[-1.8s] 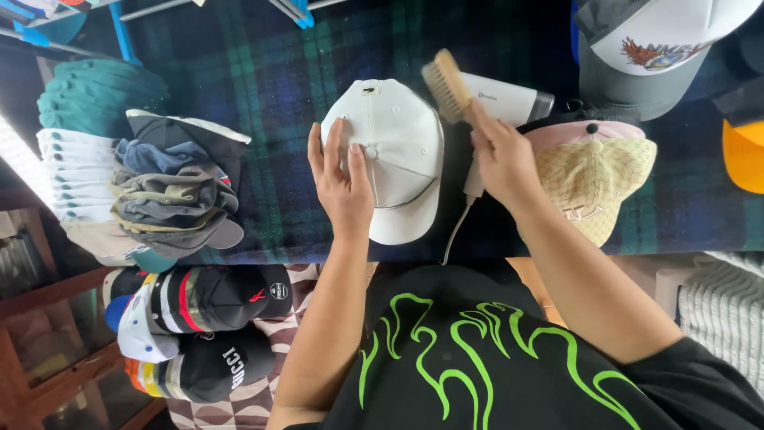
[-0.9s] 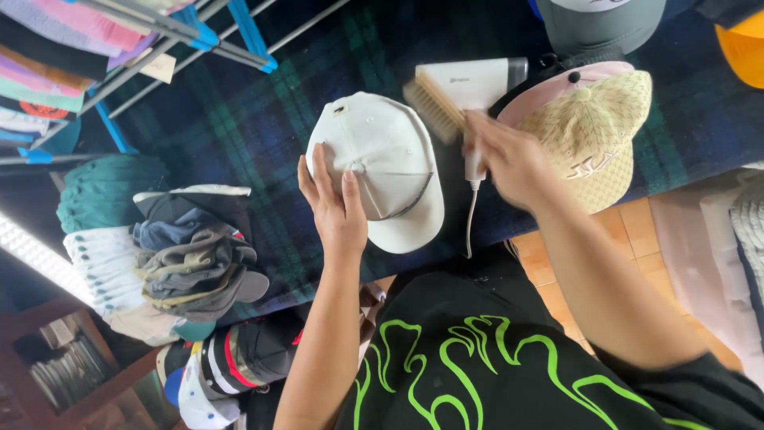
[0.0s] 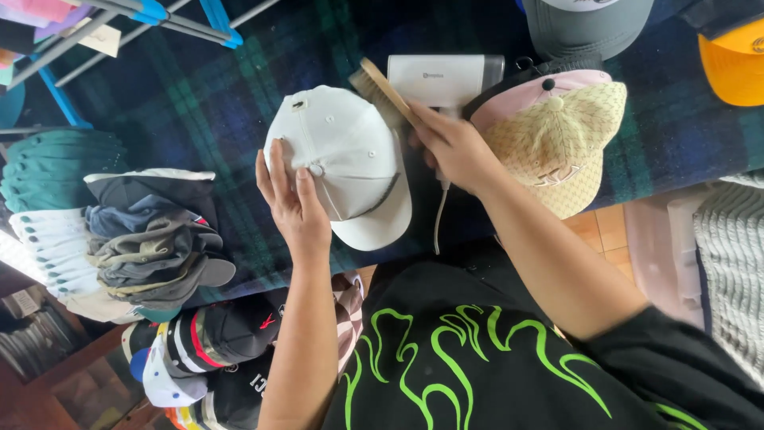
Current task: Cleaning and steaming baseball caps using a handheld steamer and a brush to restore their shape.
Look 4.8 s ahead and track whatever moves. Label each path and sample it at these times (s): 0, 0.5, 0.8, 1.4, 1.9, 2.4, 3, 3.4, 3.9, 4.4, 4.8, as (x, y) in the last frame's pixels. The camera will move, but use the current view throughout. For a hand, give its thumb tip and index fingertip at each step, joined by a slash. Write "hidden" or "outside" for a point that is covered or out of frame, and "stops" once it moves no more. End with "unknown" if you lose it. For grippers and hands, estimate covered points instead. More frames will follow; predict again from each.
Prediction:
wooden brush: (392, 102) (427, 124) (356, 68) (432, 186) (421, 226) (381, 261) (336, 253) (320, 219) (447, 208) (367, 279) (290, 225)
left hand: (302, 169)/(275, 140) (298, 168)/(274, 139) (293, 170)/(272, 142) (289, 171)/(267, 140) (300, 225)/(312, 201) (305, 219)/(335, 198) (310, 222)/(346, 209) (303, 231)/(344, 214) (318, 233)/(361, 219) (383, 311)/(385, 277) (306, 237)/(296, 221)
right hand: (417, 129)/(405, 104) (454, 146)/(435, 117) (393, 89)/(378, 60) (449, 220)/(448, 188) (428, 260)/(427, 237) (397, 287)/(388, 270) (359, 276)/(330, 258) (345, 250)/(321, 225) (445, 242)/(450, 219) (376, 309)/(376, 284) (465, 160)/(499, 129)

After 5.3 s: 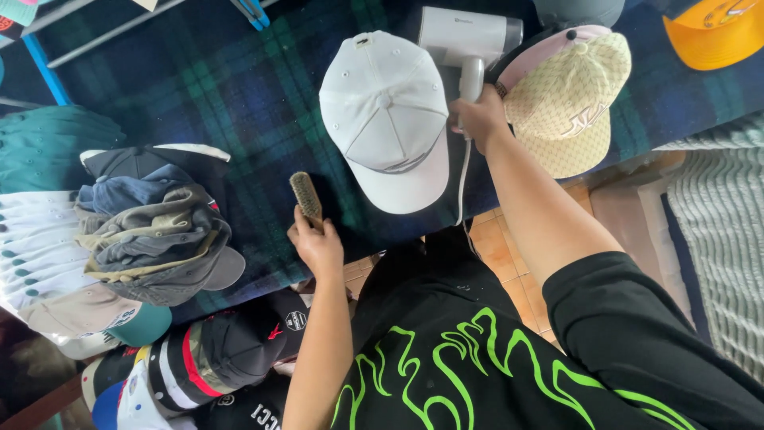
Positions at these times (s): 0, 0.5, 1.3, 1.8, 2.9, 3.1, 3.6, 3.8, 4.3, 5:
white handheld steamer: (469, 38) (530, 13) (511, 72) (500, 67) outside outside outside (342, 5) (282, 16) (182, 114)
left hand: (328, 222)/(297, 207) (328, 229)/(294, 216) (404, 137)/(391, 103) (401, 134)/(386, 100) (400, 119)/(368, 91) (392, 117)/(346, 103) (382, 129)/(322, 142) (382, 130)/(319, 143) (377, 156)/(332, 153) (391, 190)/(348, 170)
right hand: (453, 104)/(474, 89) (502, 100)/(508, 77) (494, 144)/(512, 109) (493, 135)/(506, 108) (522, 62)/(504, 18) (497, 27)/outside (450, 14)/outside (445, 26)/outside (403, 13)/outside (278, 84)/(275, 75)

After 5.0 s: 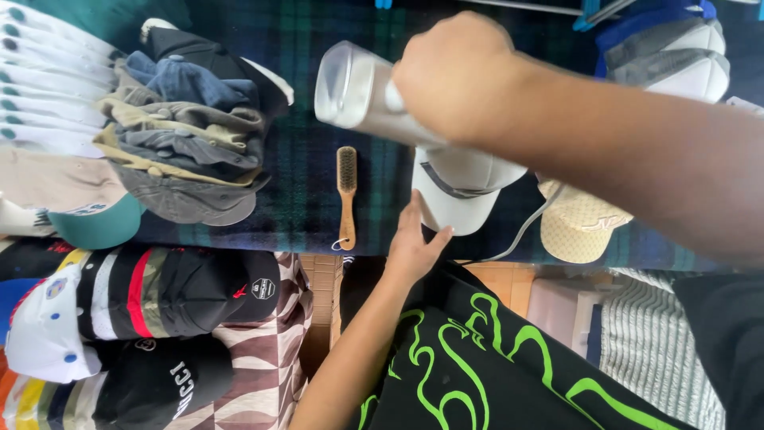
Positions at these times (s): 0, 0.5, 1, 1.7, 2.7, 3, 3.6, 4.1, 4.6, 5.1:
white handheld steamer: (372, 96) (366, 106) (511, 25) (583, 182) (584, 202) (562, 235) (559, 243) (484, 275) (540, 263) (583, 207)
left hand: (449, 232)/(413, 193) (445, 240)/(428, 200) (424, 222)/(405, 192) (422, 203)/(425, 200) (423, 221)/(425, 216) (423, 232)/(426, 226) (430, 244)/(432, 238) (417, 237)/(429, 234) (406, 239)/(422, 228) (406, 234)/(422, 225)
right hand: (442, 105)/(441, 95) (397, 87)/(395, 66) (592, 53)/(589, 24) (573, 231)/(577, 210) (545, 243)/(558, 230) (512, 263)/(525, 254) (519, 272)/(524, 259) (439, 287)/(440, 283) (487, 278)/(481, 283) (558, 259)/(553, 232)

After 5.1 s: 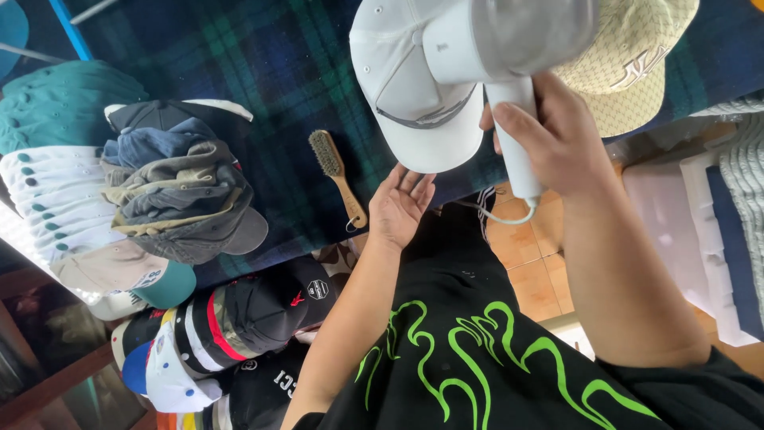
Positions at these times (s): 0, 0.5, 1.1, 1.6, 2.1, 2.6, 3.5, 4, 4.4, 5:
white handheld steamer: (501, 42) (517, 81) (468, 79) (397, 183) (358, 166) (396, 187) (510, 146) (518, 134) (505, 159) (415, 185)
left hand: (393, 172)/(409, 158) (393, 171)/(406, 158) (387, 170)/(403, 159) (376, 168)/(400, 157) (369, 188)/(399, 177) (361, 187)/(397, 176) (361, 182)/(391, 151) (398, 166)/(388, 157) (401, 167)/(397, 159) (371, 168)/(401, 159)
right hand: (499, 112)/(491, 88) (504, 144)/(482, 137) (473, 144)/(450, 136) (413, 235)/(421, 201) (379, 216)/(385, 180) (426, 224)/(428, 190) (547, 182)/(528, 162) (520, 174)/(526, 178) (504, 198)/(515, 209) (433, 222)/(455, 196)

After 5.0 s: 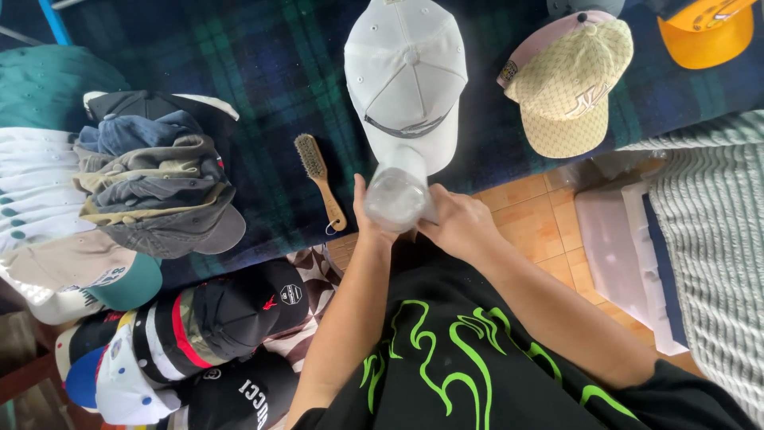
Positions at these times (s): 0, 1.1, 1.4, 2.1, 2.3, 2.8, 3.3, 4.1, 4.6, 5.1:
white baseball cap: (406, 81) (413, 83) (430, 75) (471, 39) (473, 30) (414, 53) (402, 14) (431, 6) outside outside
white handheld steamer: (398, 191) (553, 111) (536, 80) (612, 37) (598, 55) (565, 78) (543, 79) (541, 41) (530, 62) (511, 103)
left hand: (355, 176)/(383, 169) (378, 136)/(365, 124) (365, 104)/(364, 102) (436, 130)/(389, 96) (477, 146)/(449, 98) (500, 200)/(436, 122) (410, 126)/(386, 96) (439, 120)/(408, 80) stops
right hand: (414, 226)/(435, 203) (514, 165)/(512, 146) (518, 136)/(513, 120) (597, 137)/(587, 105) (586, 150)/(576, 92) (530, 171)/(534, 145) (504, 145)/(506, 144) (514, 106)/(520, 106) (509, 122)/(521, 135) (499, 155)/(513, 172)

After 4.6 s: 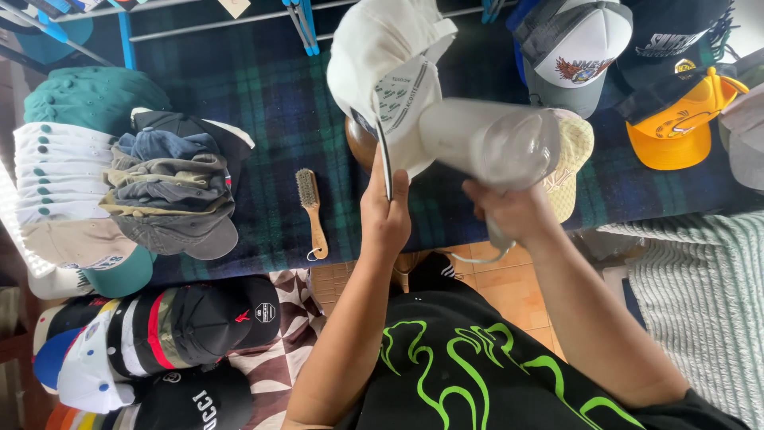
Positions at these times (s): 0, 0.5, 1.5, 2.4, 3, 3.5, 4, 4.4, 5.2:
white baseball cap: (388, 81) (386, 80) (415, 81) (445, 70) (327, 115) (362, 107) (412, 108) (440, 103) (552, 123)
white handheld steamer: (489, 142) (471, 172) (457, 178) (498, 122) (510, 44) (469, 80) (488, 53) stops
left hand: (402, 170)/(382, 134) (403, 172)/(385, 135) (411, 197)/(405, 169) (422, 185)/(418, 193) (360, 195)/(355, 189) (375, 189)/(374, 181) (359, 185)/(357, 163) (395, 180)/(410, 157) (511, 220)/(531, 179)
right hand: (469, 187)/(480, 200) (457, 213)/(469, 231) (453, 220)/(462, 236) (477, 181)/(469, 193) (493, 113)/(500, 92) (451, 131)/(471, 105) (464, 110)/(512, 24) (425, 147)/(421, 150) (561, 172)/(556, 150)

